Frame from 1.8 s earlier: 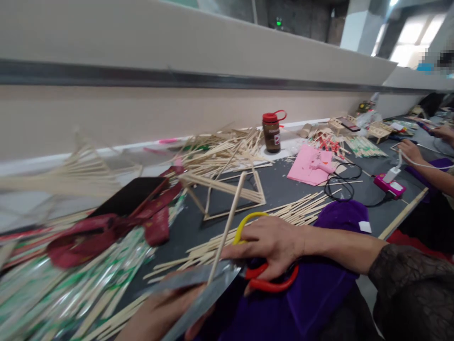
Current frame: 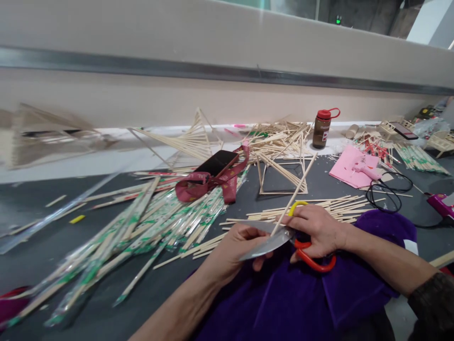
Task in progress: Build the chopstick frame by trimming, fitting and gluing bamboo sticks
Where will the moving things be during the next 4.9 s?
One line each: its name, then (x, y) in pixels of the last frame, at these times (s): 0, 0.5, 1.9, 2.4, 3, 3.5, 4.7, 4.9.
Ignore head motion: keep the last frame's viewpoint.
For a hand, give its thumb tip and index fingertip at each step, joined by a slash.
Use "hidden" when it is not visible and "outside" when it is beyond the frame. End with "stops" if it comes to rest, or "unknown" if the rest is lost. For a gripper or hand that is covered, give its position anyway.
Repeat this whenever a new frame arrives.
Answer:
bamboo chopstick: (294, 195) (293, 191) (296, 189) (299, 185) (303, 186) (300, 181) (305, 188) (305, 187)
left hand: (276, 240)/(274, 248) (268, 242)/(273, 238) (277, 243)/(273, 247) (279, 233)/(276, 238) (280, 235)/(277, 243) (279, 239)/(277, 238) (284, 236)/(279, 243) (283, 236)/(279, 242)
right hand: (290, 269)/(277, 224) (287, 262)/(280, 217) (292, 262)/(280, 223) (289, 263)/(282, 216) stops

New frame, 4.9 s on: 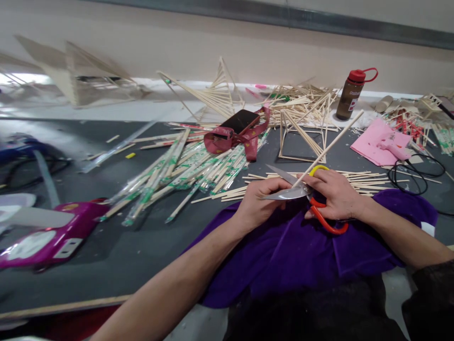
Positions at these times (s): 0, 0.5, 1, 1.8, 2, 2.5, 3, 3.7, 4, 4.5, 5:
right hand: (305, 224)/(297, 178) (302, 220)/(299, 178) (303, 223)/(298, 180) (305, 226)/(297, 181) (306, 223)/(297, 181) (305, 220)/(298, 178) (303, 223)/(298, 179) (306, 222)/(298, 182) (306, 212)/(299, 182) (304, 209)/(300, 179) (303, 224)/(298, 181)

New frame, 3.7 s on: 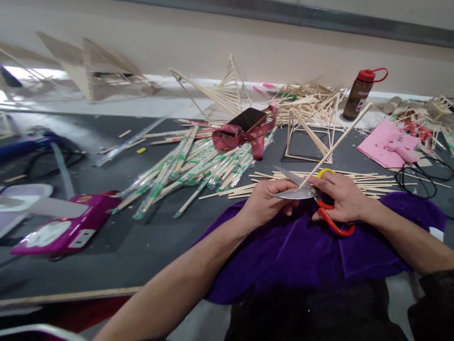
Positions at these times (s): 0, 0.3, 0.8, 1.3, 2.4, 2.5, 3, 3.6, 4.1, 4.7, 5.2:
scissors with red and yellow handles: (315, 192) (314, 191) (314, 190) (313, 192) (314, 191) (314, 190) (380, 160) (384, 175) (380, 177) stops
bamboo chopstick: (335, 146) (333, 147) (333, 145) (341, 155) (336, 152) (331, 146) (314, 132) (325, 144) (329, 149) (319, 142) (265, 161)
left hand: (306, 192)/(302, 201) (306, 193)/(300, 200) (306, 193)/(297, 194) (307, 191)/(301, 198) (301, 188)/(299, 194) (299, 186)/(297, 190) (299, 181)/(295, 183) (304, 187)/(300, 188) (307, 190)/(302, 193) (310, 193)/(307, 200) (294, 176)/(291, 177)
right hand: (312, 222)/(305, 181) (312, 212)/(306, 181) (310, 209)/(307, 179) (309, 224)/(304, 181) (309, 218)/(305, 178) (310, 216)/(306, 177) (361, 170)/(372, 144) (374, 179)/(388, 165) (370, 182)/(383, 172) (304, 180)/(302, 189) (300, 186)/(305, 202)

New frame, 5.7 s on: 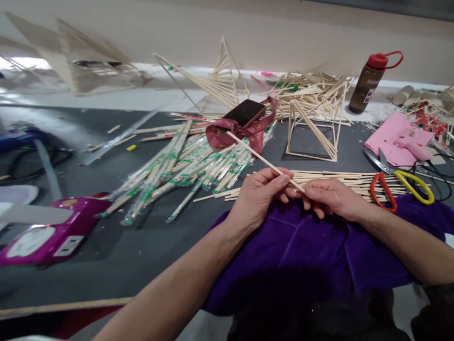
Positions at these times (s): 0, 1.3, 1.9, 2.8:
bamboo chopstick: (266, 162) (275, 168) (280, 170) (260, 164)
left hand: (294, 177)/(291, 177) (297, 180)/(292, 183) (306, 189)/(300, 193) (278, 164)/(282, 170)
right hand: (301, 191)/(296, 203) (301, 205)/(297, 212) (381, 114)/(376, 120) (293, 186)/(305, 194)

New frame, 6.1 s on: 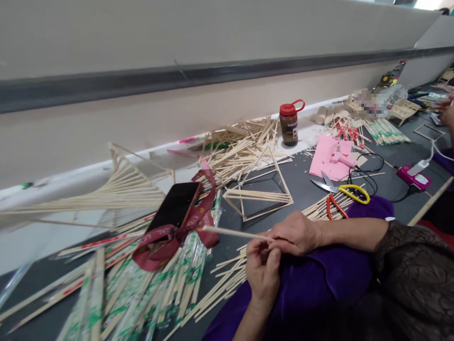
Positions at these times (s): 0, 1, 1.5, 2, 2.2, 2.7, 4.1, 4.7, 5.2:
bamboo chopstick: (238, 234) (241, 247) (243, 245) (244, 244) (267, 215) (271, 192) (276, 194) stops
pink hot glue gun: (343, 160) (338, 154) (343, 142) (362, 118) (340, 112) (307, 125) (295, 134) (304, 148) (301, 153)
left hand: (272, 248)/(267, 239) (275, 240)/(281, 238) unknown
right hand: (267, 251)/(265, 243) (337, 160)/(339, 154) (341, 147)/(340, 148) (362, 121)/(349, 126) (351, 119)/(334, 127) (316, 125)/(299, 141) (301, 149)/(291, 149) (310, 156)/(303, 166) (307, 162)/(303, 176)

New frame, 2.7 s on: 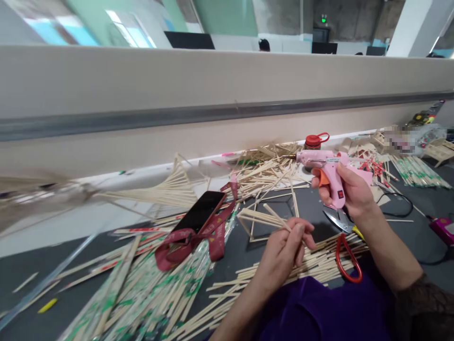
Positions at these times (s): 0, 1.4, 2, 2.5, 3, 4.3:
pink hot glue gun: (326, 164) (312, 171) (314, 186) (309, 191) stops
left hand: (306, 222)/(313, 232) (308, 225)/(314, 234) (305, 231)/(315, 232) stops
right hand: (335, 165)/(316, 177) (318, 185)/(308, 182) (325, 193)/(318, 201) (321, 199)/(315, 212) (317, 200)/(317, 214) (316, 200)/(321, 215)

